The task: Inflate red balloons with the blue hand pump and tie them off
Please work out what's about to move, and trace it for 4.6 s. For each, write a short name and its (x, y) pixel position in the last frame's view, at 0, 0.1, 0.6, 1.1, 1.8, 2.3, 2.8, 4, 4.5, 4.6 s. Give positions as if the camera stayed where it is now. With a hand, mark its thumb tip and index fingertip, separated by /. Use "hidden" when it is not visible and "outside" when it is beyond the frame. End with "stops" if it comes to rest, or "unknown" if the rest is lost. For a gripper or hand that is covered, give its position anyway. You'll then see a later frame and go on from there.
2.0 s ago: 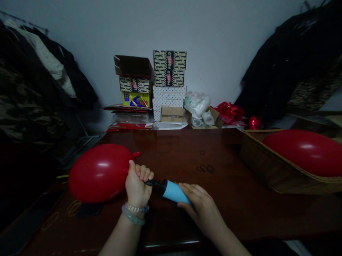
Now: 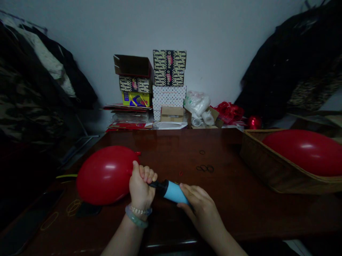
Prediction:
red balloon: (106, 175) (107, 174) (88, 176) (108, 171) (98, 171) (80, 188) (91, 171) (56, 193) (101, 161) (105, 164)
left hand: (138, 160)/(141, 178) (138, 160)/(141, 178) (124, 160)/(130, 175) (140, 163)/(144, 178) (125, 160)/(127, 175) (135, 161)/(138, 180) (124, 159)/(129, 179) (121, 159)/(127, 176) (134, 159)/(136, 177) (139, 161)/(141, 178)
right hand: (182, 203)/(179, 185) (180, 204)/(178, 186) (185, 202)/(181, 184) (183, 203)/(180, 187) (189, 200)/(184, 183) (183, 202)/(180, 184) (183, 202)/(179, 182) (186, 201)/(182, 182) (185, 203)/(180, 184) (184, 204)/(179, 185)

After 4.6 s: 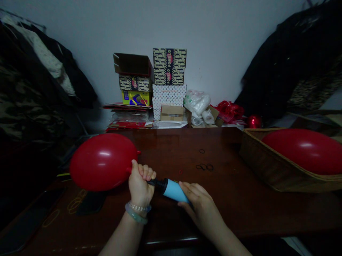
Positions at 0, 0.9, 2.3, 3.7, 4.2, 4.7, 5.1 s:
red balloon: (103, 162) (82, 177) (96, 172) (84, 176) (96, 172) (81, 169) (93, 172)
left hand: (138, 159)/(140, 176) (127, 159)/(128, 175) (133, 159)/(135, 175) (122, 158)/(125, 175) (138, 158)/(141, 176) (120, 156)/(124, 174) (135, 158)/(136, 175)

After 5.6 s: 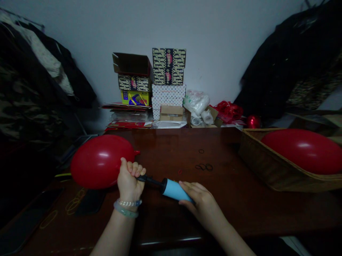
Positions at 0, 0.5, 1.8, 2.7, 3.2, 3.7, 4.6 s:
red balloon: (102, 161) (74, 189) (108, 162) (84, 173) (101, 164) (76, 165) (108, 167)
left hand: (127, 156)/(128, 173) (129, 158)/(131, 174) (136, 157)/(138, 174) (120, 157)/(124, 175) (141, 157)/(144, 175) (126, 156)/(130, 174) (140, 158)/(142, 174)

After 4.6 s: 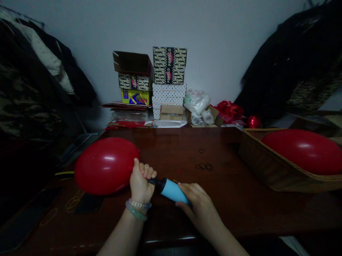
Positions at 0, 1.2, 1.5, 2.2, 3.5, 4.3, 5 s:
red balloon: (106, 166) (110, 159) (99, 162) (95, 170) (84, 165) (46, 177) (99, 158)
left hand: (139, 158)/(141, 174) (138, 158)/(138, 174) (123, 156)/(125, 173) (129, 156)/(130, 174) (135, 157)/(134, 175) (118, 153)/(119, 172) (136, 156)/(140, 174)
right hand: (180, 204)/(176, 184) (182, 203)/(176, 182) (186, 200)/(181, 181) (185, 200)/(180, 181) (183, 202)/(179, 180) (185, 201)/(180, 180) (181, 205)/(176, 183)

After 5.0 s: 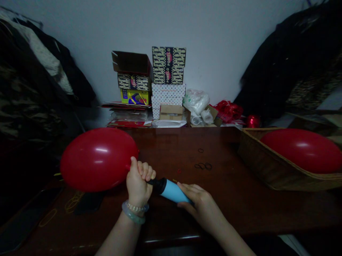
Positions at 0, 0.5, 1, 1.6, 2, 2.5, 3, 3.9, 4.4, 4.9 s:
red balloon: (99, 159) (71, 161) (86, 169) (99, 165) (54, 176) (103, 165) (96, 164) (115, 159) (52, 175) (93, 166)
blue hand pump: (170, 190) (177, 192) (171, 192) (170, 190) (175, 191) (171, 190) (170, 190) (170, 190) (174, 190) (172, 191)
left hand: (136, 157)/(139, 175) (121, 155)/(125, 173) (131, 157)/(134, 175) (130, 156)/(133, 174) (117, 155)/(121, 174) (136, 157)/(138, 175) (130, 156)/(133, 175) (138, 157)/(141, 176) (118, 155)/(123, 174) (135, 157)/(138, 175)
right hand: (181, 205)/(175, 183) (188, 205)/(182, 184) (181, 205)/(176, 185) (181, 204)/(176, 183) (187, 203)/(182, 182) (183, 203)/(178, 183) (181, 203)/(177, 183) (181, 204)/(176, 184) (185, 201)/(180, 182) (183, 203)/(178, 184)

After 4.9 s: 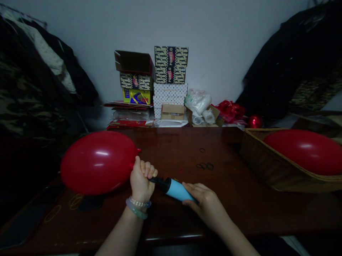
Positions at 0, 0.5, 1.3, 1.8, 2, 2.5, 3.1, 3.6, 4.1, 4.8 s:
red balloon: (99, 163) (111, 157) (106, 162) (104, 158) (69, 174) (86, 170) (80, 163) (66, 177) (104, 153) (64, 185)
blue hand pump: (175, 189) (175, 189) (172, 188) (175, 187) (177, 186) (172, 187) (176, 182) (171, 185) stops
left hand: (139, 155)/(141, 173) (135, 155)/(137, 172) (145, 157)/(144, 173) (131, 155)/(129, 171) (126, 155)/(125, 171) (143, 155)/(143, 172) (119, 153)/(124, 172) (133, 154)/(139, 173) (126, 154)/(131, 172) (127, 154)/(131, 172)
right hand: (186, 201)/(181, 183) (186, 201)/(182, 183) (184, 201)/(179, 183) (187, 198)/(183, 180) (189, 197)/(185, 181) (182, 199)/(181, 184) (187, 192)/(185, 177) (182, 198)/(180, 182) stops

